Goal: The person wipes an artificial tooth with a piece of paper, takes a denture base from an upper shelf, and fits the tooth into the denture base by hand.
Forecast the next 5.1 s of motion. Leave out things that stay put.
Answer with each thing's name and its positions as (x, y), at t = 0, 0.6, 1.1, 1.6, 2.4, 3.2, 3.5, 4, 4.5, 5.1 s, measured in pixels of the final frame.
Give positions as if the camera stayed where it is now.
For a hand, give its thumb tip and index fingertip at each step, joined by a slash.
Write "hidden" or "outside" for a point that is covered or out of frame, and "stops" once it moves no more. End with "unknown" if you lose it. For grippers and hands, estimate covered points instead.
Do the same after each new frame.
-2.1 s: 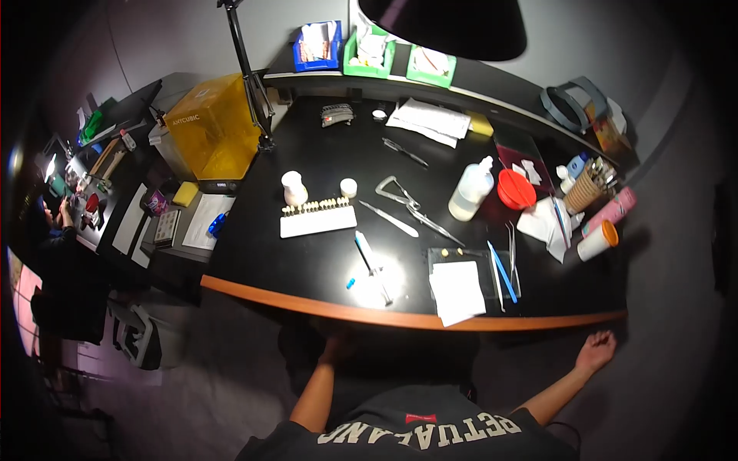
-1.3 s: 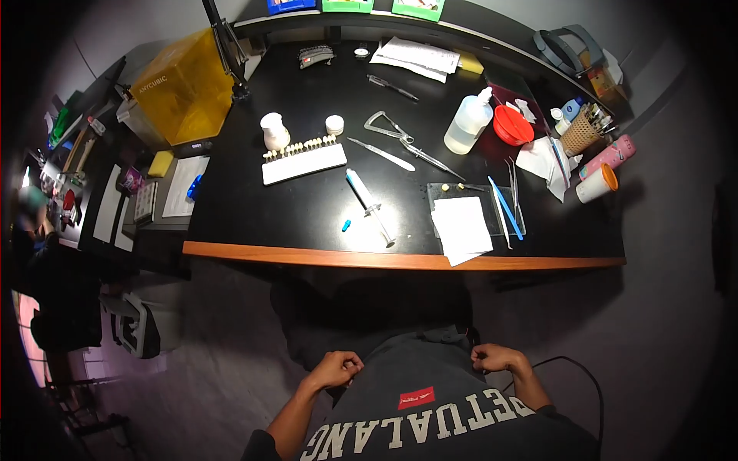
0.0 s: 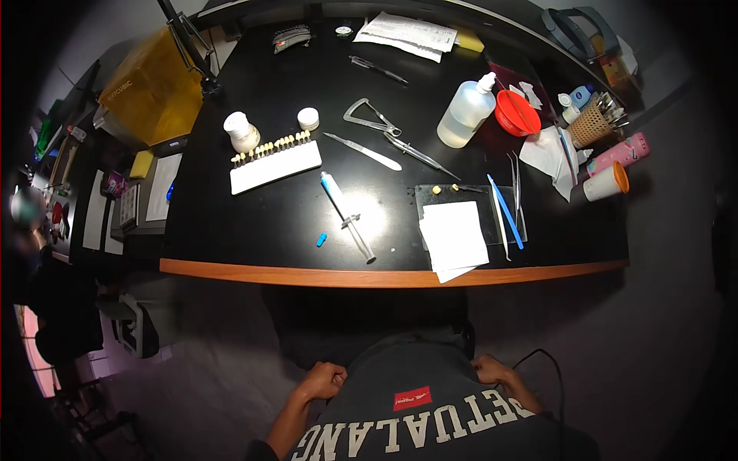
left hand: (335, 381)/(342, 381) (323, 406)/(331, 407) (363, 336)/(357, 331) (411, 335)/(406, 333) (420, 333)/(416, 327) (401, 318)/(384, 322) (518, 430)/(516, 421) (589, 432)/(581, 422) (545, 353)/(539, 332) (361, 255)/(357, 271)
right hand: (467, 374)/(468, 372) (468, 356)/(468, 356) (486, 375)/(487, 359) (627, 429)/(644, 426) (650, 356)/(675, 310) (678, 346)/(672, 343) (668, 317)/(666, 307) (571, 191)/(564, 183) (570, 98)/(566, 95) (531, 92)/(526, 86)

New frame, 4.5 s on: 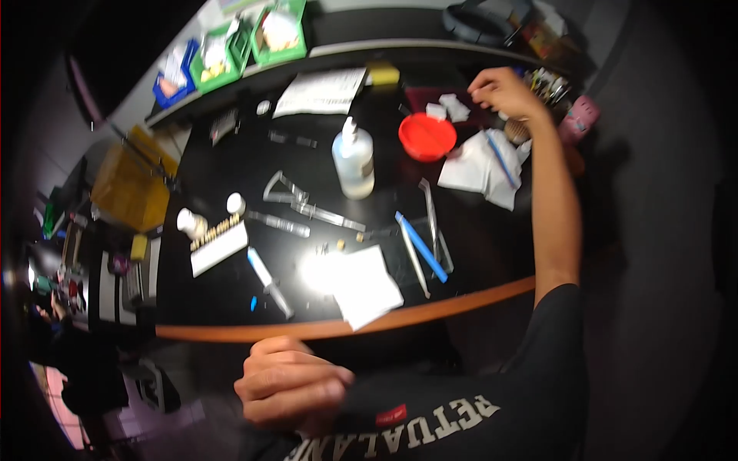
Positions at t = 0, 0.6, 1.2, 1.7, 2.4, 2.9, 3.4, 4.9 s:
small crumpled white tissue piece: (454, 107) (457, 113) (455, 94) (462, 90) (481, 107) (403, 161) (382, 178) (346, 198)
translucent plastic squeeze bottle: (354, 160) (354, 160) (354, 160) (354, 160) (354, 160) (357, 130) (349, 113) (349, 113)
left hand: (335, 403)/(326, 383) (271, 314)/(273, 327) (273, 313)/(275, 325) (275, 311)/(276, 325) (306, 251)/(288, 238) (366, 139)/(344, 107) (359, 166)/(354, 147) (338, 193)/(341, 190)
right hand: (474, 97)/(470, 95) (452, 104)/(446, 99) (462, 82)/(459, 81) (475, 79)/(473, 74) (502, 95)/(499, 93) (427, 138)/(424, 137) (395, 160)/(394, 153) (353, 191)/(350, 187)

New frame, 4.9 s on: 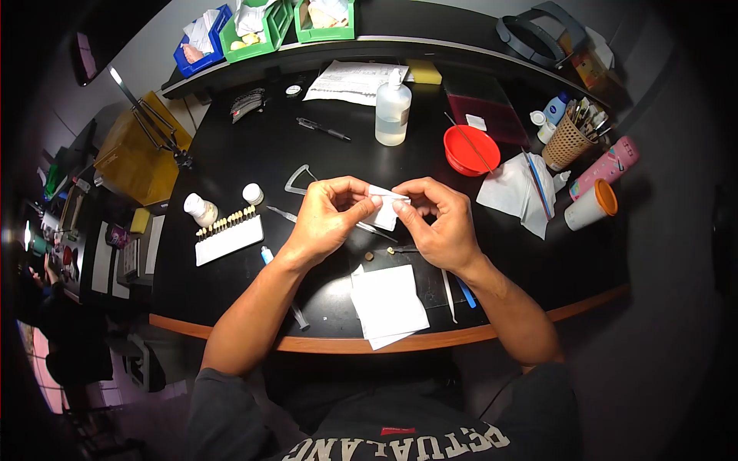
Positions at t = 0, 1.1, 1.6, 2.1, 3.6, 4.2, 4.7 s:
small crumpled white tissue piece: (385, 207) (393, 216) stops
small ivory artificial tooth: (369, 256) (369, 256) hidden hidden (378, 227) (390, 218) (394, 217)
left hand: (379, 202)/(382, 198) (384, 207)/(385, 205) (380, 217)/(384, 214) (391, 218)/(392, 206) (375, 238)/(379, 227) (388, 223)/(395, 215) (391, 220)/(399, 218)
right hand: (397, 202)/(394, 197) (393, 210)/(387, 200) (401, 214)/(396, 208) (401, 213)/(400, 208) (401, 217)/(401, 213) stops

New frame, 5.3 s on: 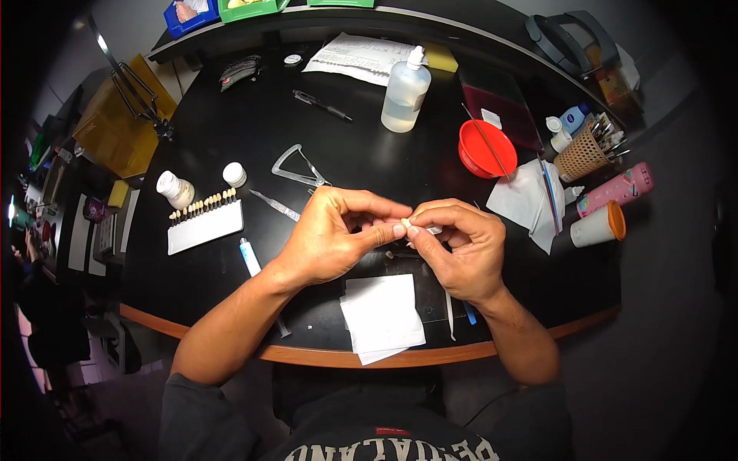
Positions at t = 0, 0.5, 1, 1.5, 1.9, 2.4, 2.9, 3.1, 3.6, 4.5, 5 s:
small crumpled white tissue piece: (424, 229) (405, 221) (408, 219) (410, 221) (420, 222) (430, 228) (410, 219) (416, 222) (413, 219) (414, 220) (420, 225)

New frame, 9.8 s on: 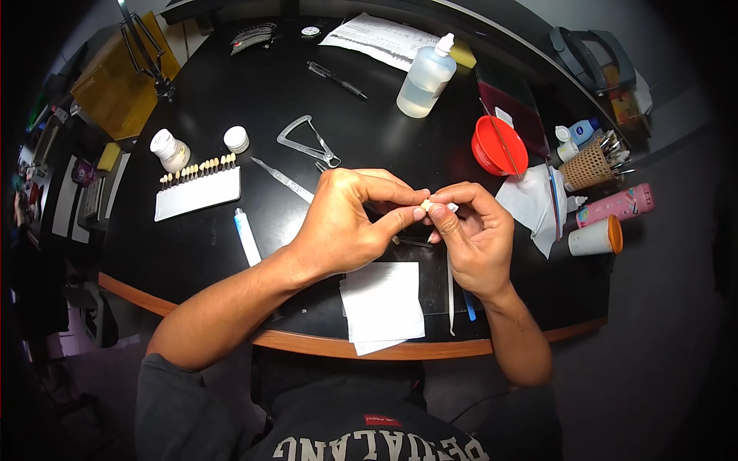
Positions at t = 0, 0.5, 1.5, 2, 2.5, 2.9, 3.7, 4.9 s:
small crumpled white tissue piece: (444, 207) (427, 208) (427, 207) (426, 208) (424, 206) (408, 192) (416, 224) (387, 275)
small ivory artificial tooth: (427, 205) (421, 201) (422, 199) (423, 200) (421, 198) (396, 174) (411, 207) (391, 255)
single tooth shade tab with metal stem: (404, 242) (404, 242) (404, 242) (404, 242) (404, 242) (401, 240) (428, 211) (423, 243)
left hand: (420, 215)/(424, 198) (418, 209)/(425, 192) (419, 211)/(428, 190) (419, 209)/(425, 192) (419, 208)/(425, 194) (397, 183)/(398, 171) (406, 214)/(410, 203) (386, 258)/(392, 250)
right hand: (433, 207)/(432, 202) (432, 213)/(430, 204) (432, 215)/(432, 202) (430, 215)/(432, 203) (427, 213)/(433, 200) (420, 239)/(420, 233) (437, 220)/(427, 208) (437, 242)/(429, 241)

